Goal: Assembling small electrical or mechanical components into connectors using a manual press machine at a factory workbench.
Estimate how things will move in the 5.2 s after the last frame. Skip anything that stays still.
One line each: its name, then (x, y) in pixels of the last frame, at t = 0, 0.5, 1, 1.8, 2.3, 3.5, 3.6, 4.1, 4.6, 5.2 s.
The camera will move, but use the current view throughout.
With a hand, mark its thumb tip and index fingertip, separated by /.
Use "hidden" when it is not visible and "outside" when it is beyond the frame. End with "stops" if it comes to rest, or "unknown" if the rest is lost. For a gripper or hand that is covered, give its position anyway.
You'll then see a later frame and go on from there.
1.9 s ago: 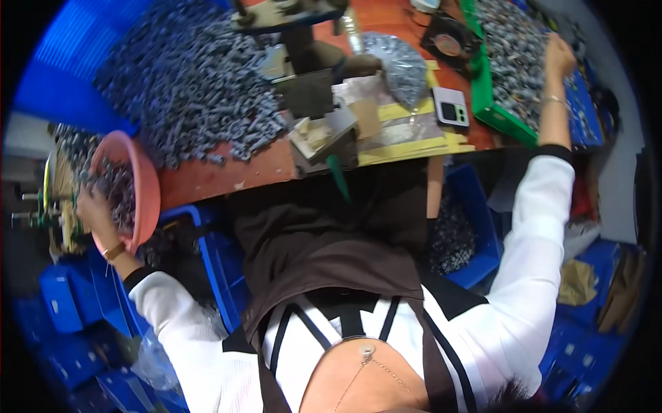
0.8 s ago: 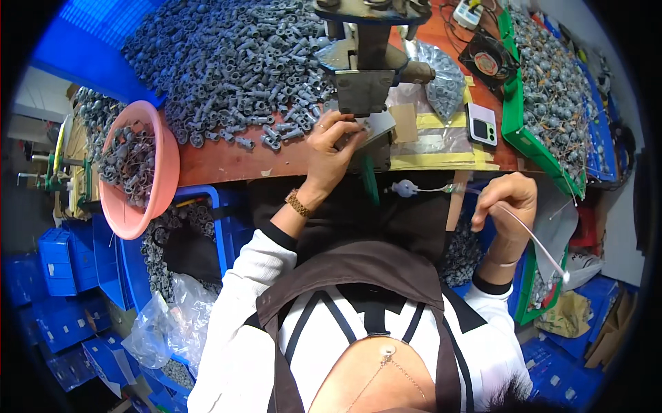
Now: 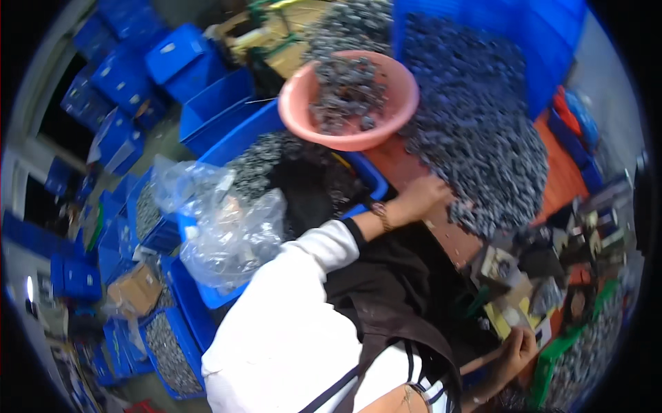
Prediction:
thin wire with gray ball: (500, 315) (484, 289) (482, 290) (483, 315) (479, 287) (482, 273) (478, 293) hidden hidden hidden
gray plastic connector: (506, 269) (506, 269) (506, 269) (506, 269) (506, 269) (494, 274) (493, 300) hidden hidden hidden
gray plastic connector: hidden (482, 247) (479, 257) (501, 290) (494, 260) (485, 268) (480, 294) hidden hidden hidden
left hand: (443, 198)/(446, 193) (471, 250)/(480, 241) (474, 260)/(486, 247) (480, 240)/(486, 229) (489, 265)/(492, 256) (481, 278)/(472, 280) (477, 284)/(468, 292) (363, 58)/(360, 51) (440, 162)/(442, 151) (437, 159)/(432, 153)
right hand: (520, 327)/(515, 330) (486, 293)/(486, 298) (481, 295)/(481, 301) (507, 288)/(504, 286) (493, 271)/(498, 267) (598, 333)/(599, 332) (590, 349)/(592, 347) (582, 372)/(578, 370) unknown

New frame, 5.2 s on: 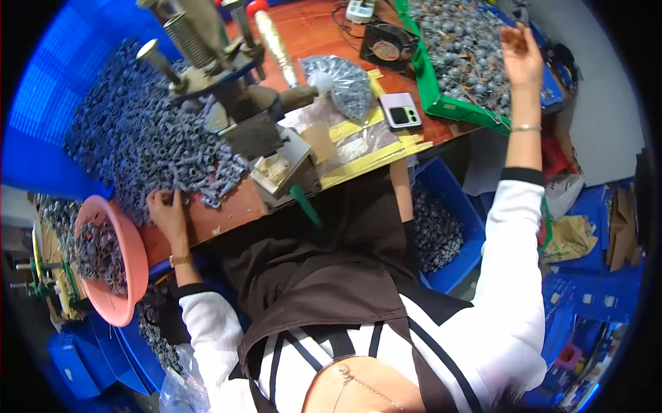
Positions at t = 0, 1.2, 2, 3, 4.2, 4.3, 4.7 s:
thin wire with gray ball: hidden (348, 195) (313, 209) (304, 203) (286, 173) (283, 174) (278, 168)
gray plastic connector: hidden hidden (238, 191) (292, 199) (274, 166) (275, 165) (276, 158)
left hand: (177, 191)/(171, 194) (213, 205)/(206, 186) (234, 201)/(225, 195) (290, 208)/(280, 187) (275, 178)/(266, 172) (276, 178)/(267, 169) (277, 173)/(271, 162)
right hand: (530, 34)/(522, 27) (358, 209)/(345, 211) (319, 211)/(319, 218) (310, 198)/(309, 206) (288, 173)/(296, 165) (291, 173)/(299, 166) (287, 21)/(280, 22)

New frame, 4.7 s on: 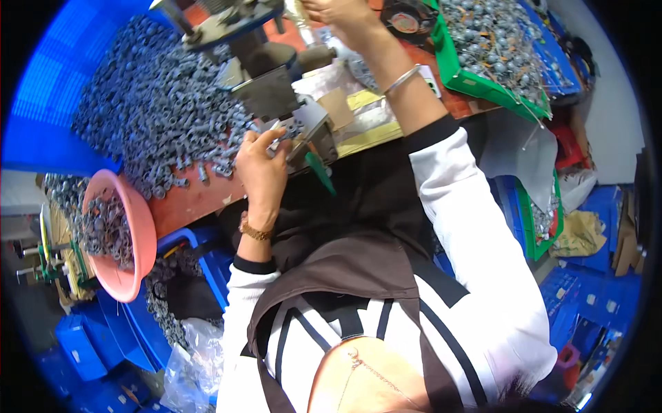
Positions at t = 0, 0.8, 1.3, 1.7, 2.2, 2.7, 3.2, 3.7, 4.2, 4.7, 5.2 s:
thin wire with gray ball: (290, 138) (306, 211) hidden hidden hidden hidden hidden hidden hidden hidden hidden
gray plastic connector: (292, 128) (305, 203) hidden hidden hidden hidden hidden hidden hidden hidden hidden
gray plastic connector: (288, 128) (300, 206) hidden hidden hidden hidden hidden hidden hidden hidden hidden
thin wire with gray ball: hidden hidden hidden hidden hidden hidden (548, 29) (457, 117) (388, 155) (353, 166) (365, 156)
gray plastic connector: hidden hidden hidden hidden hidden hidden hidden (161, 190) (179, 178) (290, 131) (293, 131)
left hand: (289, 143)/(283, 132) (273, 208)/(287, 215) (72, 237)/(62, 244) (187, 186)/(178, 175) (235, 164)/(229, 150) (234, 167)/(233, 153) (215, 166)/(207, 155) (169, 189)/(157, 184) (189, 174)/(179, 168) (297, 136)/(295, 128) (195, 183)/(184, 183)
right hand: outside (491, 18)/(494, 22) (503, 0)/(503, 10) unknown

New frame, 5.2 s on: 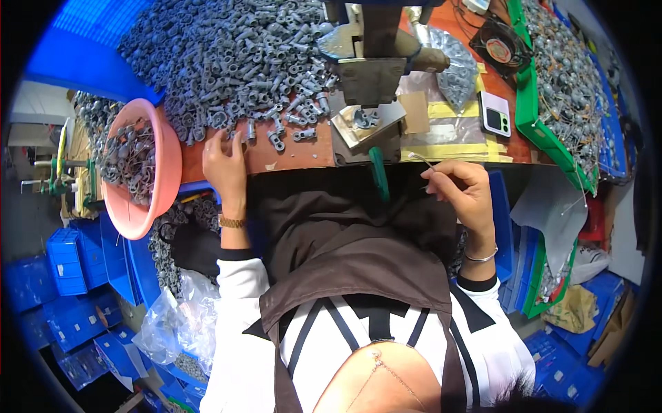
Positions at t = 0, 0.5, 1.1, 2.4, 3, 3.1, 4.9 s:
thin wire with gray ball: (432, 169) (386, 167) (372, 165) (378, 170) (367, 128) (367, 128) (270, 197)
gray plastic connector: (365, 119) (365, 119) (365, 119) (365, 119) (365, 119) (365, 119) (254, 143)
gray plastic connector: hidden (307, 146) (359, 157) (371, 172) (361, 119) (362, 119) (247, 146)
left hand: (241, 134)/(229, 130) (301, 153)/(297, 144) (355, 167)/(351, 146) (377, 182)/(375, 156) (357, 127)/(355, 112) (355, 126)/(355, 112) (223, 165)/(235, 168)
right hand: (434, 174)/(425, 173) (398, 175)/(395, 170) (376, 169)/(382, 176) (383, 173)/(377, 162) (373, 134)/(374, 112) (372, 134)/(373, 112) (543, 77)/(543, 69)

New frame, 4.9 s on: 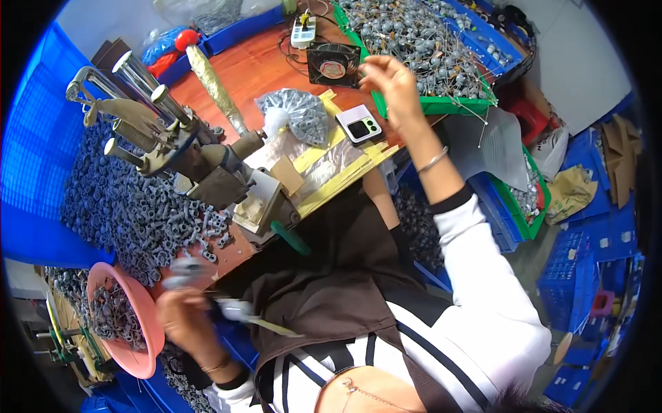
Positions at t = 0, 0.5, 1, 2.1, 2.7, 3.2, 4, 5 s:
thin wire with gray ball: hidden hidden hidden (343, 200) (344, 206) (287, 252) (278, 252) (285, 241)
gray plastic connector: hidden hidden hidden hidden hidden (240, 247) (248, 241) (306, 222)
left hand: (176, 294)/(185, 292) (151, 312)/(140, 308) (171, 258)/(163, 254) (262, 212)/(244, 202) (188, 250)/(176, 245) (237, 246)/(230, 232) (243, 243)/(241, 228) (234, 267)/(235, 252)
right hand: (368, 67)/(366, 60) (401, 39)/(402, 41) outside (368, 170)/(370, 181) (346, 210)/(336, 216) (295, 250)/(300, 253) (282, 256)/(292, 255) (300, 218)/(304, 217)

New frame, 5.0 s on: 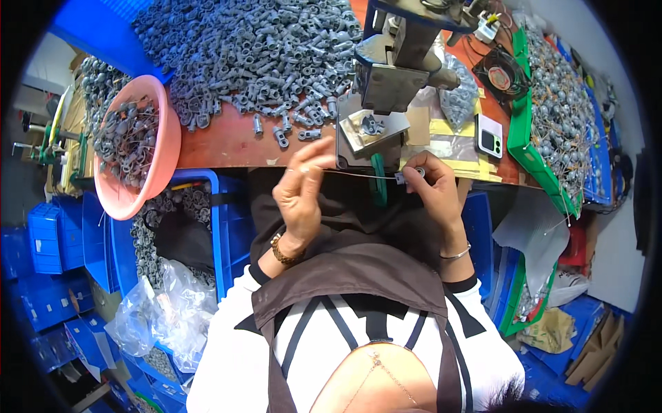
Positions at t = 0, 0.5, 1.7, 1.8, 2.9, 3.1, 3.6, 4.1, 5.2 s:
press lever with red knob: (444, 49) (444, 49) (444, 49) (444, 49) (531, 55) hidden hidden hidden hidden
thin wire with gray ball: (385, 179) (377, 170) (381, 144) (381, 145) (378, 144) hidden hidden hidden hidden
gray plastic connector: (409, 176) (396, 168) (370, 126) (369, 125) (367, 128) hidden hidden hidden hidden
left hand: (322, 167)/(333, 153) (309, 123)/(284, 89) (355, 137)/(364, 123) (354, 138)/(363, 124) (360, 145)/(349, 150) (370, 192)/(383, 198) (110, 149)/(124, 134) (219, 113)/(194, 102) (245, 127)/(230, 118)
right hand: (407, 169)/(410, 171) (404, 165)/(396, 160) (390, 138)/(397, 121) (403, 129)/(408, 117) (550, 95)/(573, 78) (336, 347)/(318, 345) unknown

